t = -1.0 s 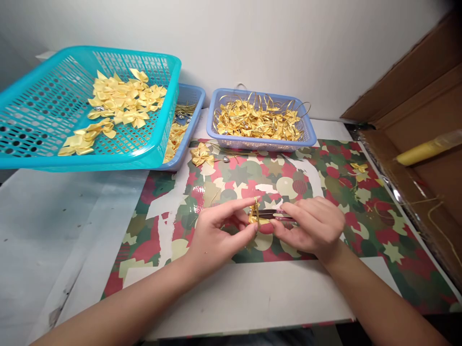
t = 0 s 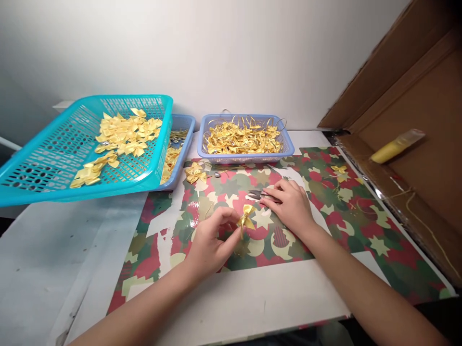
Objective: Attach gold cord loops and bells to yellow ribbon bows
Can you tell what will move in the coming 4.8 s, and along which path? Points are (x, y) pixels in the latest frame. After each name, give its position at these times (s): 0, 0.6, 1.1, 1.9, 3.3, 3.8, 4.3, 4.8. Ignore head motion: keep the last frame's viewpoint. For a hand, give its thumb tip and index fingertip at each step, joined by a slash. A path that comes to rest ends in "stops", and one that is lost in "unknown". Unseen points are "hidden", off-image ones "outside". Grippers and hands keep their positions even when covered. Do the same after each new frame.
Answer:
yellow ribbon bow with gold loop: (246, 218) (253, 218) (248, 219) (247, 221) (261, 156) hidden hidden hidden
thin gold cord: hidden hidden hidden hidden (212, 220) (212, 220) (212, 220) (224, 216)
left hand: (240, 227)/(239, 224) (232, 218)/(235, 217) (243, 220)/(244, 221) (241, 226)/(244, 229) (245, 242)/(249, 245) (256, 272)/(262, 275) (245, 282)/(244, 287) (235, 230)/(236, 229)
right hand: (262, 198)/(264, 193) (260, 216)/(253, 219) (257, 209)/(251, 223) (250, 226)/(253, 226) (266, 152)/(278, 166) (242, 159)/(240, 161) (221, 220)/(226, 222) (239, 213)/(240, 219)

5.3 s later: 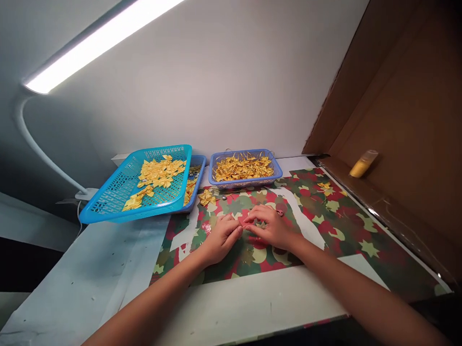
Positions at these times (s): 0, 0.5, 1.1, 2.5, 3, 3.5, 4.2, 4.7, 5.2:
thin gold cord: (242, 227) (241, 229) (248, 236) (245, 241) (246, 245) (244, 238) (242, 237) (242, 236) (243, 232)
left hand: (242, 226)/(235, 241) (233, 217)/(236, 230) (246, 233)/(249, 237) (241, 237)/(238, 247) (244, 241)/(238, 251) (239, 232)/(237, 242) (238, 224)/(233, 239) stops
right hand: (246, 226)/(246, 225) (249, 227)/(249, 234) (253, 227)/(250, 234) (250, 231)/(254, 237) (248, 235)/(252, 240) (248, 234)/(251, 233) (249, 239)/(252, 239) (248, 231)/(248, 237) (253, 231)/(253, 231)

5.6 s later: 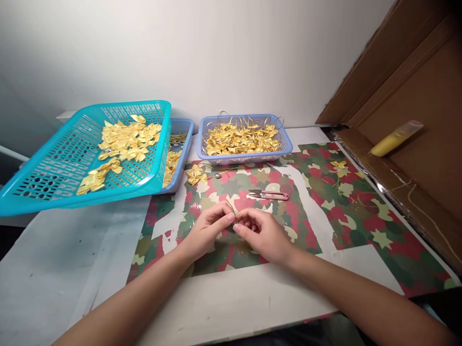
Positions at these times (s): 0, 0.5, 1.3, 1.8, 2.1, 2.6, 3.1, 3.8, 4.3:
thin gold cord: (235, 215) (236, 216) (236, 214) (238, 218) (238, 218) (239, 219) (237, 218) (243, 225) (248, 234)
left hand: (234, 213)/(229, 226) (233, 214)/(228, 228) (238, 216)/(233, 230) (233, 211)/(227, 225) (232, 210)/(226, 224) (233, 211)/(227, 226) (226, 208)/(221, 221) (230, 229)/(229, 231) (245, 232)/(243, 245)
right hand: (233, 227)/(233, 226) (232, 230)/(236, 222) (237, 221)/(242, 231) (247, 224)/(246, 235) (249, 226)/(248, 239) (250, 228)/(249, 241) (251, 229)/(253, 240) (260, 221)/(260, 232) (253, 228)/(254, 237)

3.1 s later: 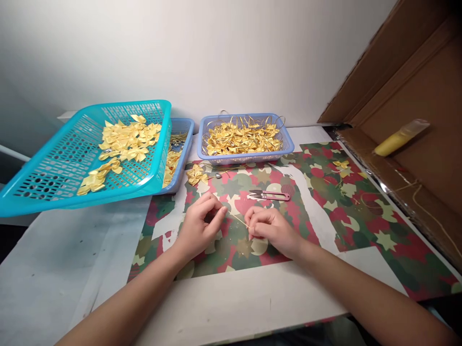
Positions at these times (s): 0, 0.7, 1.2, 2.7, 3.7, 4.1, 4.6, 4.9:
pink thread snips: (269, 195) (269, 195) (269, 195) (269, 195) (259, 210) (257, 216) stops
thin gold cord: (238, 219) (243, 226) (248, 235) (249, 241) (235, 220) stops
left hand: (226, 208)/(221, 222) (230, 230)/(229, 232) (246, 233)/(243, 246) (247, 241)/(238, 257) (235, 219)/(231, 236) (235, 220)/(233, 236) stops
right hand: (252, 230)/(253, 241) (261, 222)/(261, 233) (254, 230)/(255, 238) (256, 236)/(262, 245) (261, 210)/(258, 218) (259, 214)/(258, 223) stops

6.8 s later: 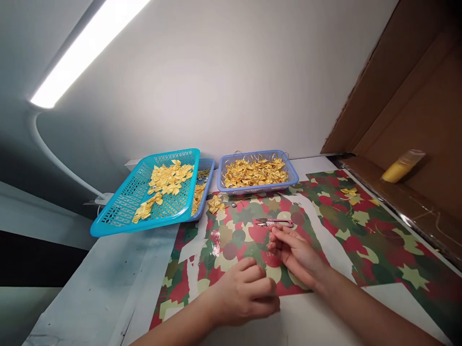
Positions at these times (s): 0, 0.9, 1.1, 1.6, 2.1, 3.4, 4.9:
thin gold cord: (270, 237) (263, 246) (263, 246) (265, 249) (263, 255) (269, 268) (262, 260)
yellow ribbon bow: hidden (222, 221) (233, 230) (256, 244) (256, 245) (253, 252) (255, 259)
yellow ribbon bow: (215, 205) (230, 216) stops
left hand: (270, 292)/(269, 298) (222, 221)/(222, 221) (237, 229)/(234, 231) (250, 235)/(256, 243) (253, 244)/(250, 258) (255, 254)/(252, 243) (258, 265)/(255, 246)
right hand: (272, 230)/(273, 232) (262, 242)/(267, 250) (262, 242)/(264, 250) (265, 240)/(263, 246) (267, 254)/(259, 254) (261, 248)/(254, 244) (267, 255)/(262, 263)

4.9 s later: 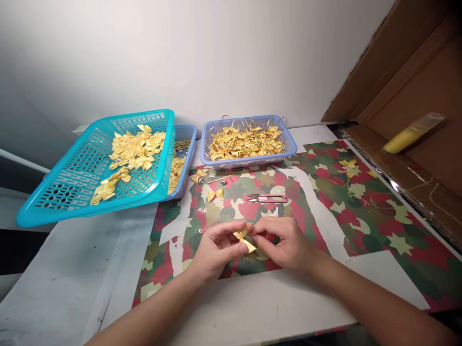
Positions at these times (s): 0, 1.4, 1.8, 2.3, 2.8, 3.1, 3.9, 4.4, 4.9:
thin gold cord: (253, 240) (255, 244) (255, 244) (255, 250) (253, 249) (250, 248) hidden hidden hidden
left hand: (248, 247)/(244, 226) (242, 243)/(241, 222) (244, 245)/(243, 224) (244, 254)/(244, 232) (244, 247)/(241, 234) (245, 244)/(244, 235) (249, 257)/(247, 238) (250, 247)/(247, 225) (252, 254)/(244, 225)
right hand: (258, 235)/(252, 244) (251, 237)/(247, 244) (251, 238)/(247, 246) (250, 242)/(250, 251) (252, 239)/(249, 248) (255, 239)/(250, 247) (250, 245)/(249, 252) (256, 230)/(253, 234) (250, 240)/(247, 248)

